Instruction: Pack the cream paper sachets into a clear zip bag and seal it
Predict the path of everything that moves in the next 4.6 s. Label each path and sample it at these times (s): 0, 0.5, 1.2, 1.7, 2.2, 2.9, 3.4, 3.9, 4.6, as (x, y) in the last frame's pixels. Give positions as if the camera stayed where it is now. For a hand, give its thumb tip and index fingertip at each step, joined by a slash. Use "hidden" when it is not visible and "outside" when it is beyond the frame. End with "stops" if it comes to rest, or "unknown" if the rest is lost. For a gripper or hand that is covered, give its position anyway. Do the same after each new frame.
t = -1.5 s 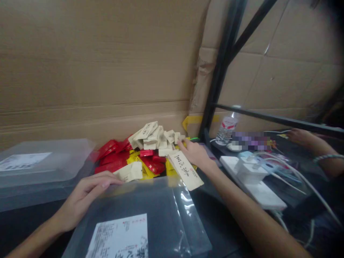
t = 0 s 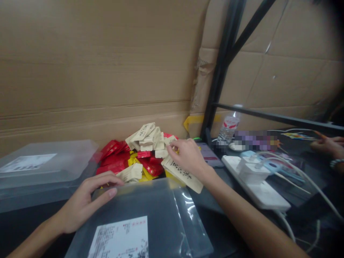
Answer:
clear zip bag with white label: (141, 222) (142, 220) (142, 220) (143, 222) (143, 221) (144, 222) (144, 220) (143, 214) (144, 214)
smartphone: (210, 155) (210, 155) (210, 155) (210, 155) (203, 155) (205, 153) (199, 136) (201, 130) (200, 131)
right hand: (169, 146)/(173, 153) (157, 162)/(162, 167) (193, 139)/(196, 141) (194, 141)/(194, 146) (199, 153)/(205, 142) (199, 152)/(207, 139) (195, 141)/(207, 124) (194, 134)/(207, 125) (193, 134)/(210, 123)

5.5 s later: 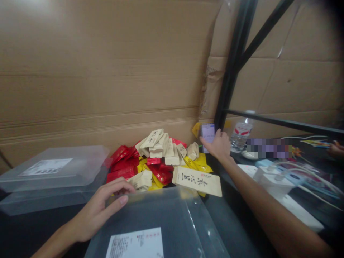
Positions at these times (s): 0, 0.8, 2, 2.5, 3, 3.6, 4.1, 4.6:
clear zip bag with white label: (156, 226) (156, 233) (156, 234) (158, 235) (154, 205) (154, 196) (159, 209) (165, 216)
bundle of cream paper sachets: (197, 181) (193, 184) (222, 235) (222, 235) (201, 217) (171, 190) (141, 211) hidden
left hand: (128, 197)/(134, 195) (131, 203)/(132, 197) outside/(145, 205) outside/(143, 207) outside/(116, 179) (120, 248)/(133, 180) outside/(136, 190) outside/(136, 199)
right hand: (204, 137)/(219, 129) (171, 186)/(171, 173) (182, 150)/(183, 159) (223, 218)/(220, 200) unknown

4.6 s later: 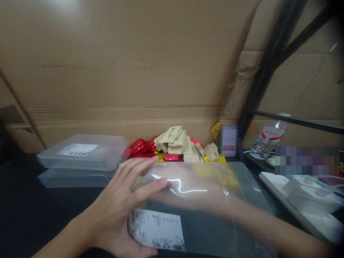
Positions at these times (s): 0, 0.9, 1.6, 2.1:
clear zip bag with white label: (193, 208) (187, 197) (185, 190) (181, 185)
left hand: (151, 249)/(168, 186) (147, 244)/(154, 172) (140, 242)/(145, 161) (140, 241)/(142, 158)
right hand: (146, 197)/(140, 181) (157, 219)/(134, 214) (182, 148)/(174, 134) (184, 149)/(181, 147)

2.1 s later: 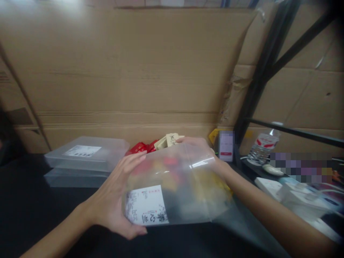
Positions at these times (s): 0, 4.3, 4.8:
clear zip bag with white label: (178, 186) (180, 200) (173, 177)
left hand: (140, 236)/(144, 159) (137, 165)/(148, 167) (131, 163)/(142, 161)

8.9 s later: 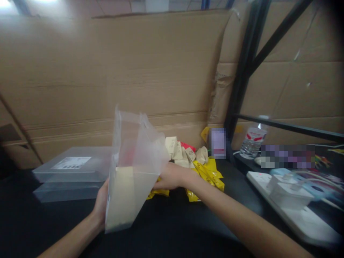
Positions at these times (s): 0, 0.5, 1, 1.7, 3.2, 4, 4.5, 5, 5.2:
clear zip bag with white label: (133, 168) (157, 176) (156, 176) (161, 178) (169, 191) hidden hidden (154, 178) (160, 178)
bundle of cream paper sachets: hidden (178, 124) (199, 126) (183, 149) (136, 189) hidden hidden hidden hidden
bundle of cream paper sachets: hidden hidden hidden hidden hidden hidden (168, 148) (185, 123) (212, 110)
left hand: (121, 178)/(136, 178) (119, 175)/(132, 171) (121, 175)/(132, 172) (120, 177)/(131, 173) (122, 174)/(137, 171) unknown
right hand: (152, 191)/(145, 182) (185, 124)/(182, 116) (213, 112)/(207, 103) (202, 146)/(190, 130) (160, 197)/(142, 193) (191, 121)/(185, 120) (176, 157)/(167, 150) (195, 111)/(195, 116) (223, 91)/(225, 98)

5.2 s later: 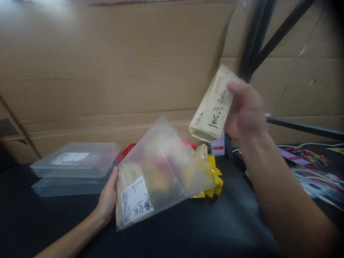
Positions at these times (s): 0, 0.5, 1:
clear zip bag with white label: (159, 174) (164, 177) (168, 181)
bundle of cream paper sachets: (214, 105) (181, 156) (163, 185)
right hand: (227, 85)/(228, 92) (202, 147)/(197, 143) (177, 168)/(176, 173)

